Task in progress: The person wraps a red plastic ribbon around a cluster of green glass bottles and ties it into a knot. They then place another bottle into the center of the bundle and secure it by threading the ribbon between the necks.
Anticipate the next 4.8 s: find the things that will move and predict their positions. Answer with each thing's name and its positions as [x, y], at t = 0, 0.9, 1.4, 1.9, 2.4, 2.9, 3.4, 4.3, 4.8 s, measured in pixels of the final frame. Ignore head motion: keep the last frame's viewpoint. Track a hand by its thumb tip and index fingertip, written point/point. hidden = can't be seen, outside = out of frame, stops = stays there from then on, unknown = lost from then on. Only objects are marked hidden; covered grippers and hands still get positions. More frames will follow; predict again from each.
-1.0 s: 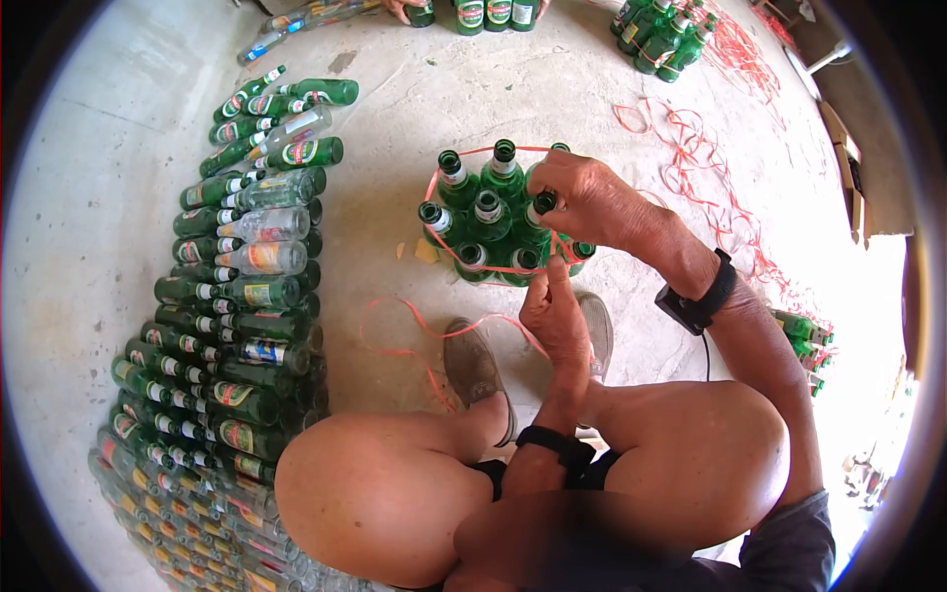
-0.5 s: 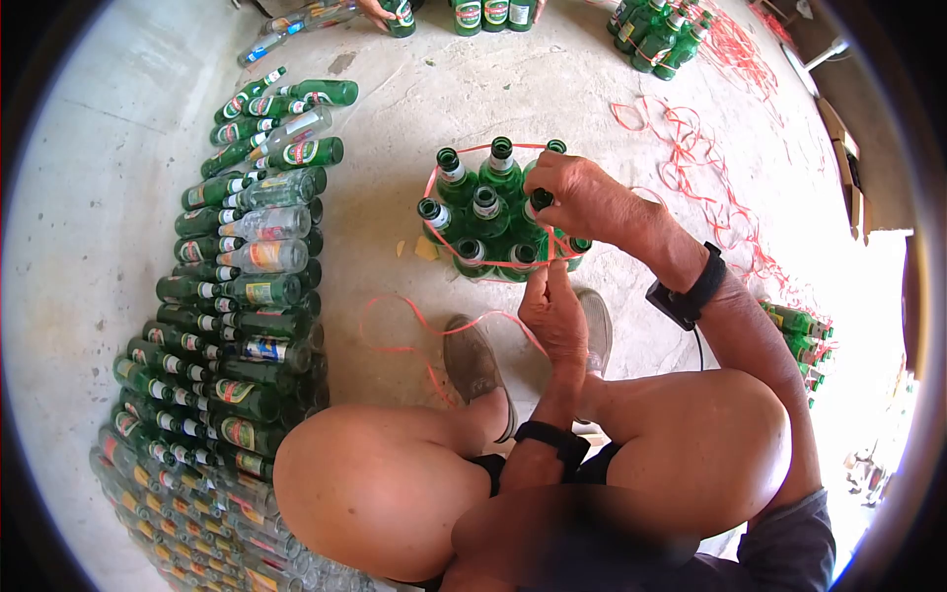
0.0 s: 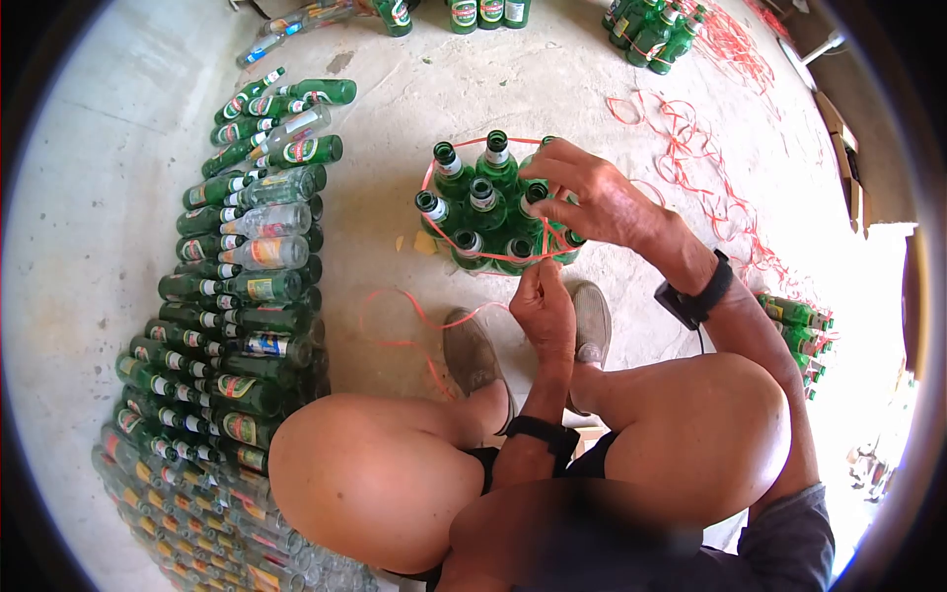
left hand: [547, 262]/[557, 262] [542, 267]/[553, 275] [543, 271]/[553, 277] [540, 274]/[548, 278] [543, 271]/[550, 288] [540, 276]/[549, 281] [543, 272]/[547, 292] [541, 280]/[550, 288] [544, 283]/[551, 294]
right hand: [544, 219]/[529, 181] [566, 251]/[551, 192] [570, 250]/[552, 193] [572, 252]/[554, 201] [569, 248]/[552, 202] [571, 252]/[555, 200] [569, 254]/[553, 200] [573, 251]/[564, 215] [573, 253]/[566, 224]

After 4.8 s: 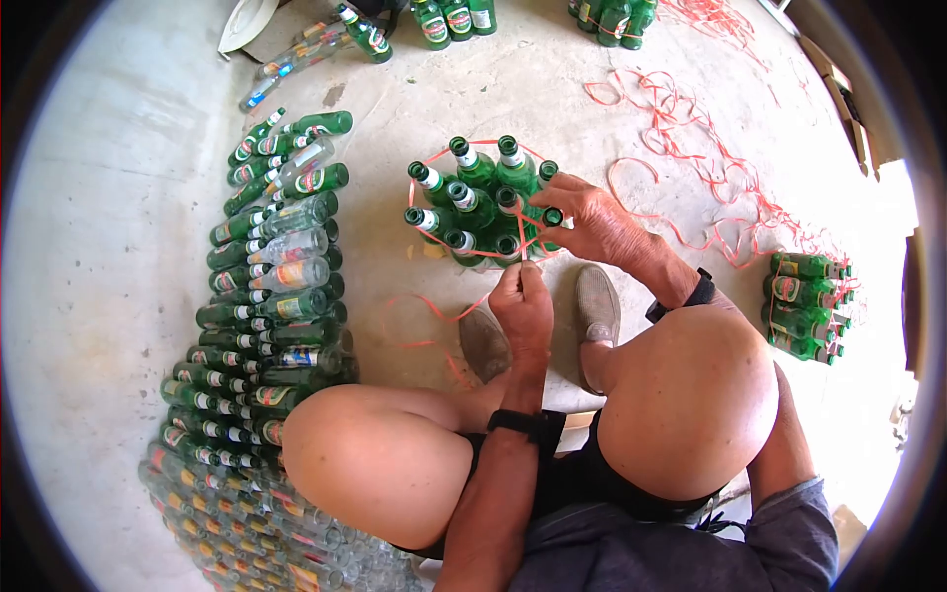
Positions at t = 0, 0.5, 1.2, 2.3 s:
red plastic ribbon: [524, 250] [525, 250] [525, 231] [517, 221]
left hand: [527, 267]/[537, 276] [527, 264]/[533, 277] [523, 241]/[516, 257] [502, 213]/[502, 221]

